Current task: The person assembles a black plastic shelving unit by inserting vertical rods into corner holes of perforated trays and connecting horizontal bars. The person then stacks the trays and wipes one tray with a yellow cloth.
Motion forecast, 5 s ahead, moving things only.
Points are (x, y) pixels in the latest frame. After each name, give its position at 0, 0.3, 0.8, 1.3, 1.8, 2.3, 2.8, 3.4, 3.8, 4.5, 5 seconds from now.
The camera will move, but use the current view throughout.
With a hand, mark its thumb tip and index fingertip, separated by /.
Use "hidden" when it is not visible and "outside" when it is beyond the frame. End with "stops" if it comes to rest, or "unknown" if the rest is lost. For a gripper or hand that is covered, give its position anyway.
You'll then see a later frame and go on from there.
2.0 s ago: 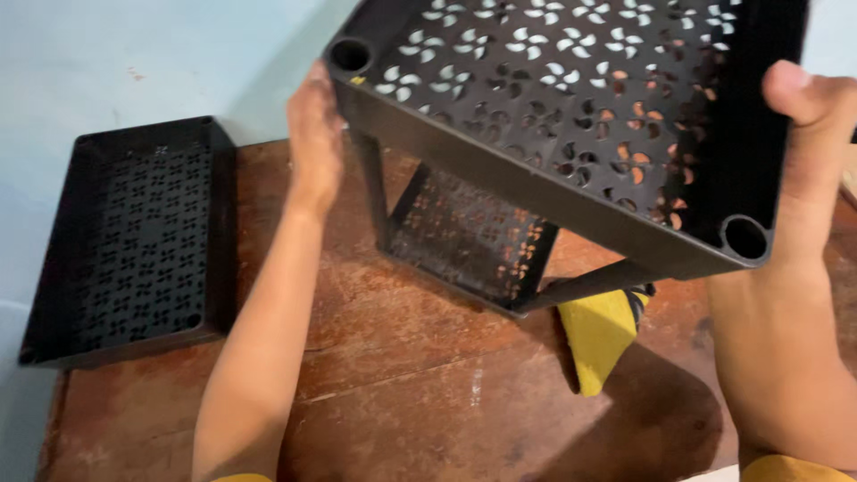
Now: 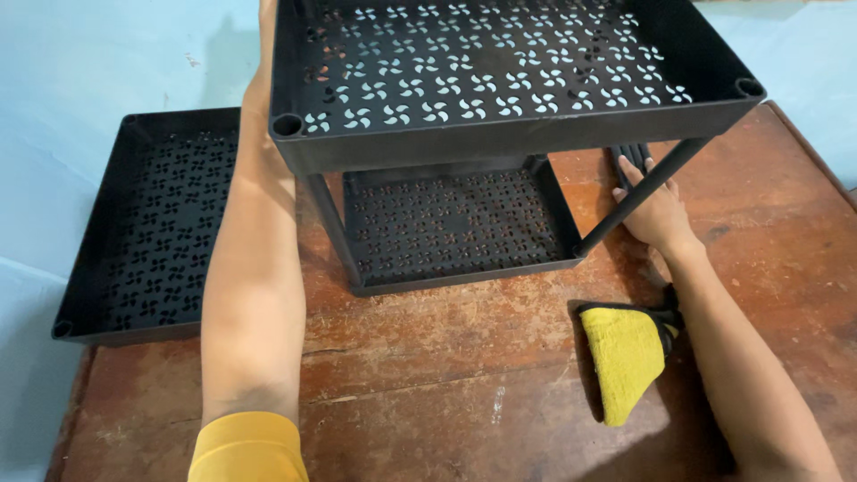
black two-tier plastic shelving unit: hidden (485, 132) (493, 137) (490, 148) (470, 140) (475, 185) (474, 207) (451, 193) (436, 183) (436, 188) (426, 192)
bunch of black plastic rods: (635, 167) (659, 159) (715, 170) (723, 165) stops
right hand: (616, 194)/(625, 158) (657, 181)/(657, 149) (694, 164)/(711, 135) (751, 155)/(792, 60) (761, 121)/(773, 23) (675, 154)/(719, 93) (657, 207)/(683, 195) (582, 275)/(596, 251) (555, 306)/(570, 286) (690, 315)/(696, 290) (700, 293)/(691, 270)

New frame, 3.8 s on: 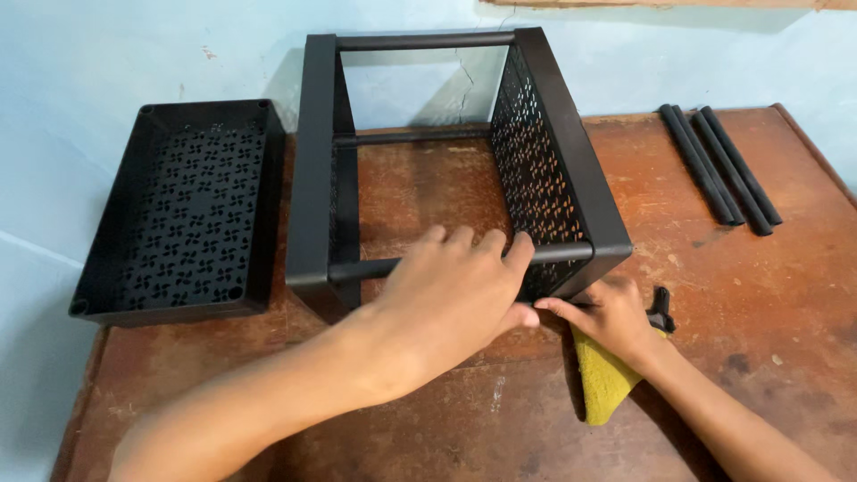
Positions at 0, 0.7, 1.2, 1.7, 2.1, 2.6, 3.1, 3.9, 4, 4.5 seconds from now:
black two-tier plastic shelving unit: (435, 181) (434, 184) (425, 188) (429, 184) (427, 191) (445, 211) (444, 212) stops
left hand: (548, 318)/(522, 233) (537, 277)/(494, 261) (535, 280)/(497, 257) (532, 265)/(496, 226) (476, 89)/(445, 69) (495, 84)/(485, 39) (528, 68)/(498, 65) (527, 71)/(505, 70) (528, 72)/(505, 71) (528, 72)/(497, 75)
right hand: (551, 304)/(566, 285) (677, 308)/(684, 285) (685, 285)/(678, 264) (695, 242)/(680, 215) (535, 291)/(543, 245) (577, 226)/(568, 202) (552, 54)/(544, 48) (551, 60)/(530, 56) stops

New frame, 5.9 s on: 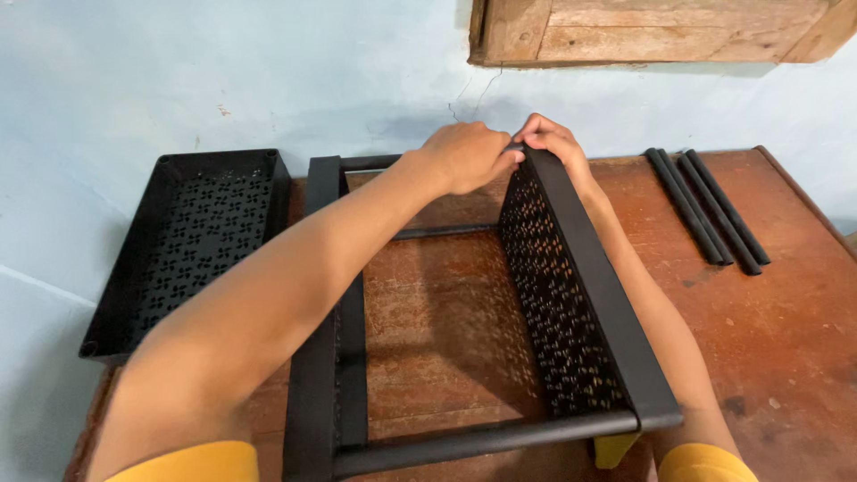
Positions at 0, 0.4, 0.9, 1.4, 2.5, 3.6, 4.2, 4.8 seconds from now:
left hand: (522, 158)/(490, 166) (531, 165)/(508, 165) (530, 171)/(483, 181) (538, 173)/(476, 182) (518, 139)/(491, 171) (364, 162)/(363, 160) (336, 129)/(352, 143) (348, 145)/(361, 160)
right hand: (531, 136)/(524, 143) (535, 143)/(524, 147) (535, 142)/(525, 148) (546, 144)/(528, 148) (545, 127)/(514, 132) (524, 103)/(516, 101) (358, 164)/(384, 166) (443, 177)/(441, 143)

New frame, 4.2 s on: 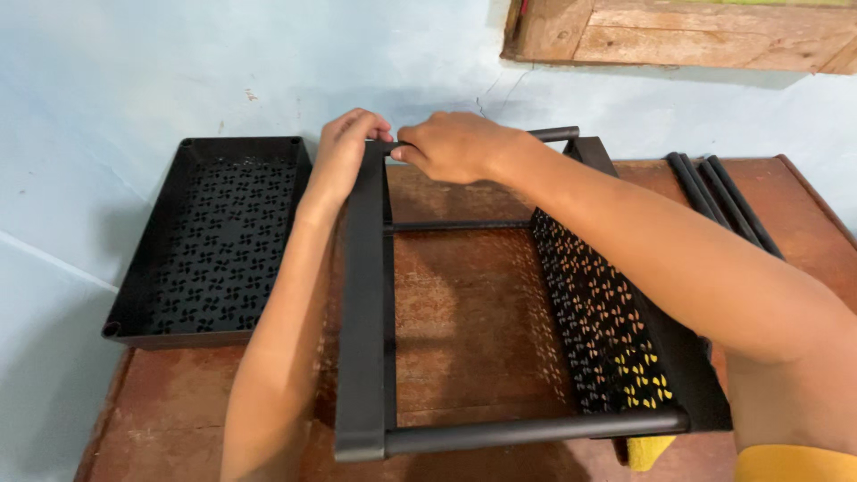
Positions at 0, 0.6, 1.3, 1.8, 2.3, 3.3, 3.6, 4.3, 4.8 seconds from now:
black two-tier plastic shelving unit: (489, 305) (493, 302) (494, 299) (495, 303) (497, 232) (484, 214) stops
left hand: (372, 115)/(386, 131) (382, 132)/(394, 148) (423, 123)/(412, 148) (510, 152)/(484, 132) (571, 83)/(531, 40) (595, 48)/(572, 1) (600, 56)/(586, 41) (612, 52)/(587, 58) (622, 59)/(596, 66)
right hand: (394, 151)/(418, 156) (477, 169)/(476, 135) (610, 114)/(567, 152) (625, 88)/(567, 133) (776, 22)/(677, 58) (729, 119)/(692, 112) (679, 45)/(667, 4) (637, 34)/(610, 35) (651, 31)/(620, 34)

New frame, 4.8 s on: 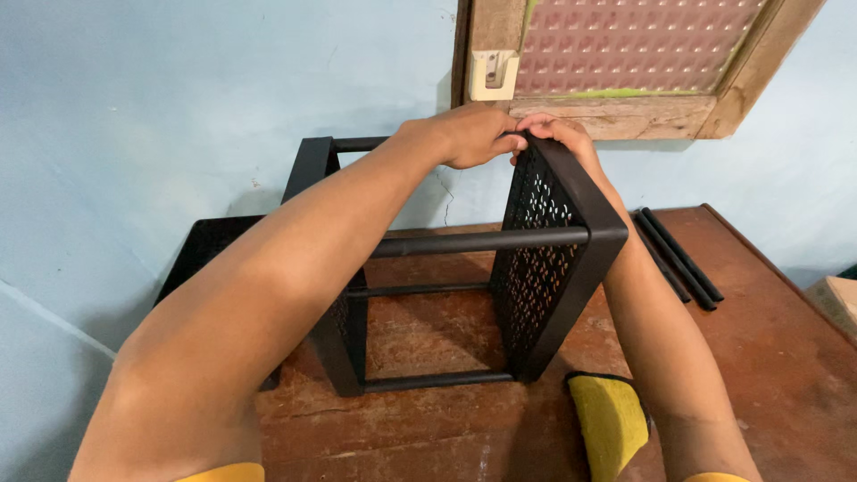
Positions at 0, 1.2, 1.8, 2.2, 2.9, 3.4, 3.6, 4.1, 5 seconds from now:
black two-tier plastic shelving unit: (439, 265) (444, 261) (432, 261) (428, 253) (475, 281) (464, 272) (456, 276) (449, 289) (430, 269)
left hand: (522, 146)/(510, 152) (554, 262)/(514, 248) (500, 258)/(492, 227) (454, 237)/(454, 196) (522, 144)/(543, 107) (469, 140)/(504, 116) (466, 151)/(485, 132) (437, 175)/(456, 163) (560, 328)/(530, 307)
right hand: (540, 127)/(522, 130) (550, 125)/(535, 126) (552, 129)/(532, 126) (555, 159)/(523, 175) (564, 240)/(546, 238) (592, 196)/(604, 178) (588, 217)/(587, 203) (527, 270)/(520, 281) (522, 226)/(519, 244)

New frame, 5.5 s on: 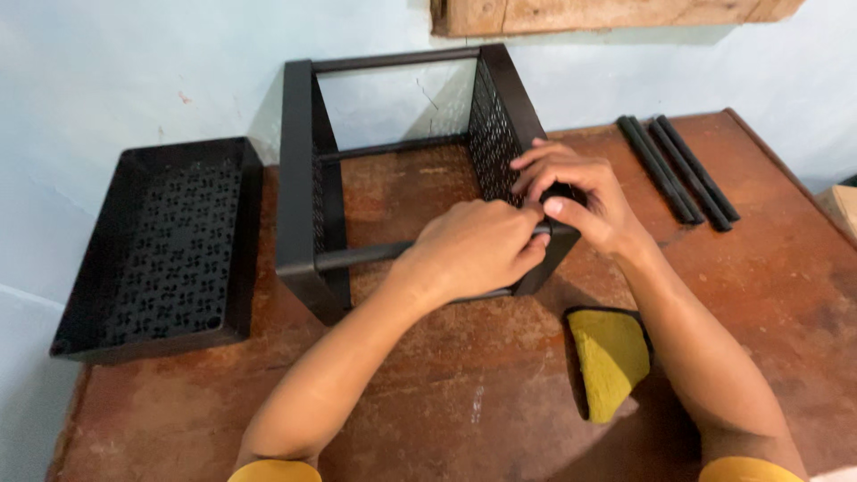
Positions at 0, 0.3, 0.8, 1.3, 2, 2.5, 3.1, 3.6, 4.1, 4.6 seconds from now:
left hand: (544, 240)/(521, 228) (546, 233)/(525, 207) (545, 232)/(528, 205) (543, 231)/(526, 213) (545, 233)/(526, 210) (538, 261)/(527, 205) (528, 254)/(514, 219) (540, 261)/(498, 230) (509, 306)/(508, 287) (449, 307)/(470, 282)
right hand: (547, 206)/(540, 203) (543, 202)/(541, 200) (547, 189)/(535, 196) (544, 188)/(534, 199) (529, 237)/(538, 210) (533, 260)/(530, 226) (541, 263)/(541, 243) (548, 258)/(558, 229) (544, 268)/(534, 212) (554, 268)/(531, 204)

